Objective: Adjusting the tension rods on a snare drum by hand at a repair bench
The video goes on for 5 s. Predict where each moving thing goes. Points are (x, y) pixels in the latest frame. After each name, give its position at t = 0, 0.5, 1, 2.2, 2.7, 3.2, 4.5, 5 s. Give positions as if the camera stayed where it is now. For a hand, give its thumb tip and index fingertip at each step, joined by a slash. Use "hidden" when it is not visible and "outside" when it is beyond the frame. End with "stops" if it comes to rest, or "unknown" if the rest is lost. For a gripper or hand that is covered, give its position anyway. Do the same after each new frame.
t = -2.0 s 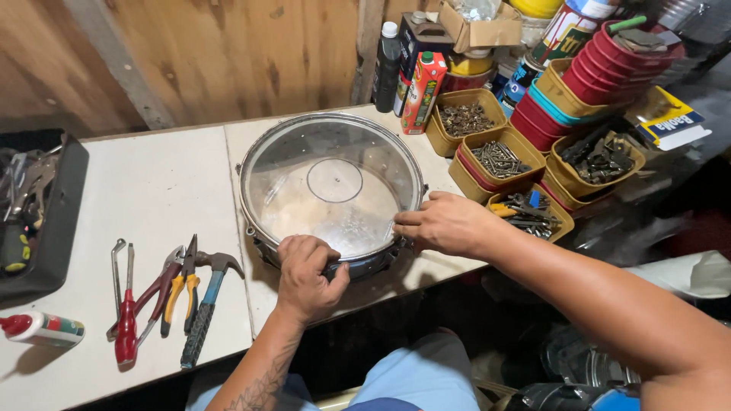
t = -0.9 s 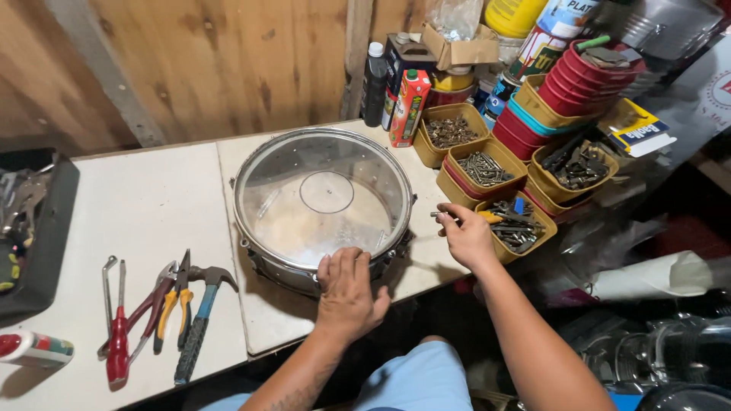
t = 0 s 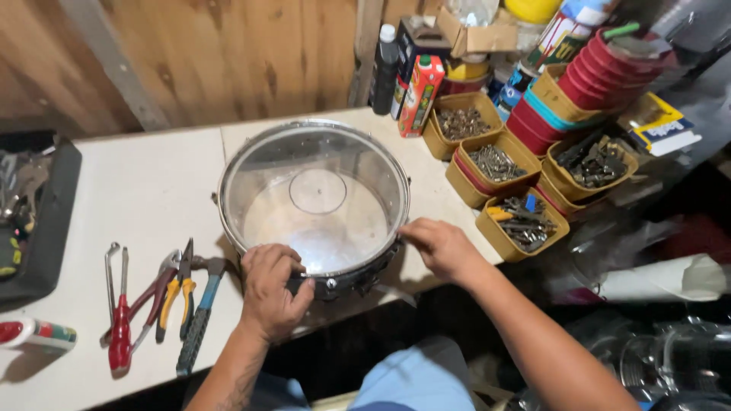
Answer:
snare drum with clear head: (314, 205) (315, 207) (351, 206) (345, 202) (347, 204) (347, 202) (337, 199) (333, 200)
left hand: (315, 279)/(300, 275) (363, 295)/(354, 265) (361, 280)/(344, 271) (363, 282)/(346, 265) (355, 278)/(335, 265) (354, 283)/(339, 260) (333, 267)/(322, 251) (356, 273)/(347, 259)
right hand: (409, 240)/(398, 232) (405, 245)/(396, 235) (395, 260)/(408, 251) (408, 269)/(403, 256) (380, 258)/(404, 268) (439, 221)/(442, 211) (410, 268)/(399, 242) (407, 260)/(413, 245)

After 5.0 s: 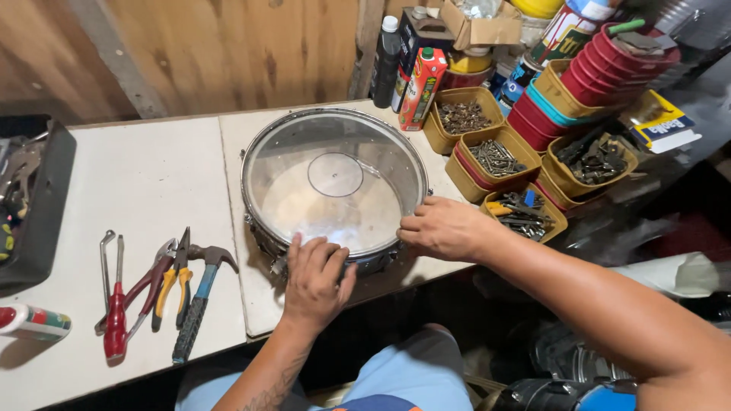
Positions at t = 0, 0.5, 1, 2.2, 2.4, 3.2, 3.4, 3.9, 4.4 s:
small metal drum key: hidden hidden hidden (399, 235) (404, 238) (403, 234) (402, 233) (402, 230) (452, 205)
left hand: (355, 264)/(347, 250) (358, 259)/(346, 253) (357, 260)/(346, 253) (357, 260)/(346, 251) (357, 260)/(345, 251) (356, 260)/(345, 251) (356, 260)/(345, 251) (358, 266)/(349, 249) (391, 279)/(378, 245)
right hand: (407, 251)/(413, 237) (388, 229)/(412, 248) (414, 248)/(400, 224) (395, 245)/(420, 254) (413, 257)/(421, 250) (407, 253)/(411, 240) (398, 247)/(410, 242) (394, 233)/(415, 245) (455, 208)/(454, 200)

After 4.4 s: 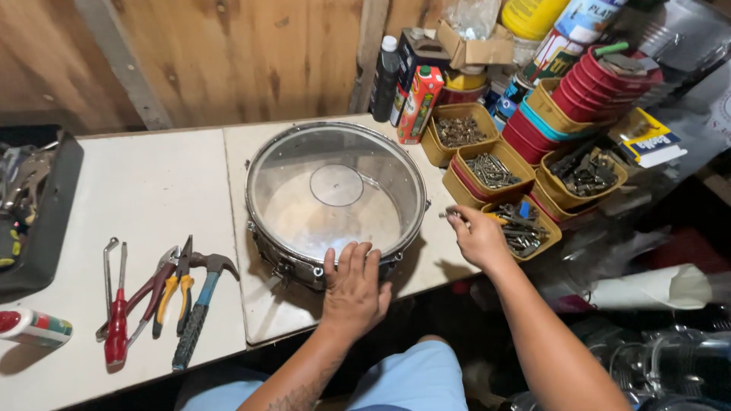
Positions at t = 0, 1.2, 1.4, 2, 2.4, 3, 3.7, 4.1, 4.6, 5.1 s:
small metal drum key: (448, 215) (412, 235) (413, 236) (411, 241) (409, 236) (409, 237) (410, 239) (409, 235) (408, 229) (407, 224)
left hand: (388, 286)/(376, 253) (329, 267)/(315, 262) (363, 289)/(352, 265) (365, 293)/(355, 261) (365, 293)/(355, 261) (363, 291)/(355, 261) (362, 287)/(355, 261) (363, 288)/(355, 262) (356, 280)/(347, 255) (378, 284)/(365, 247)
right hand: (451, 218)/(449, 210) (408, 245)/(422, 241) (404, 244)/(425, 242) (413, 250)/(413, 248) (411, 253)/(408, 228) (405, 247)/(414, 240) (415, 255)/(424, 248) (422, 244)/(404, 236) (385, 244)/(407, 242) (397, 229)/(400, 225)

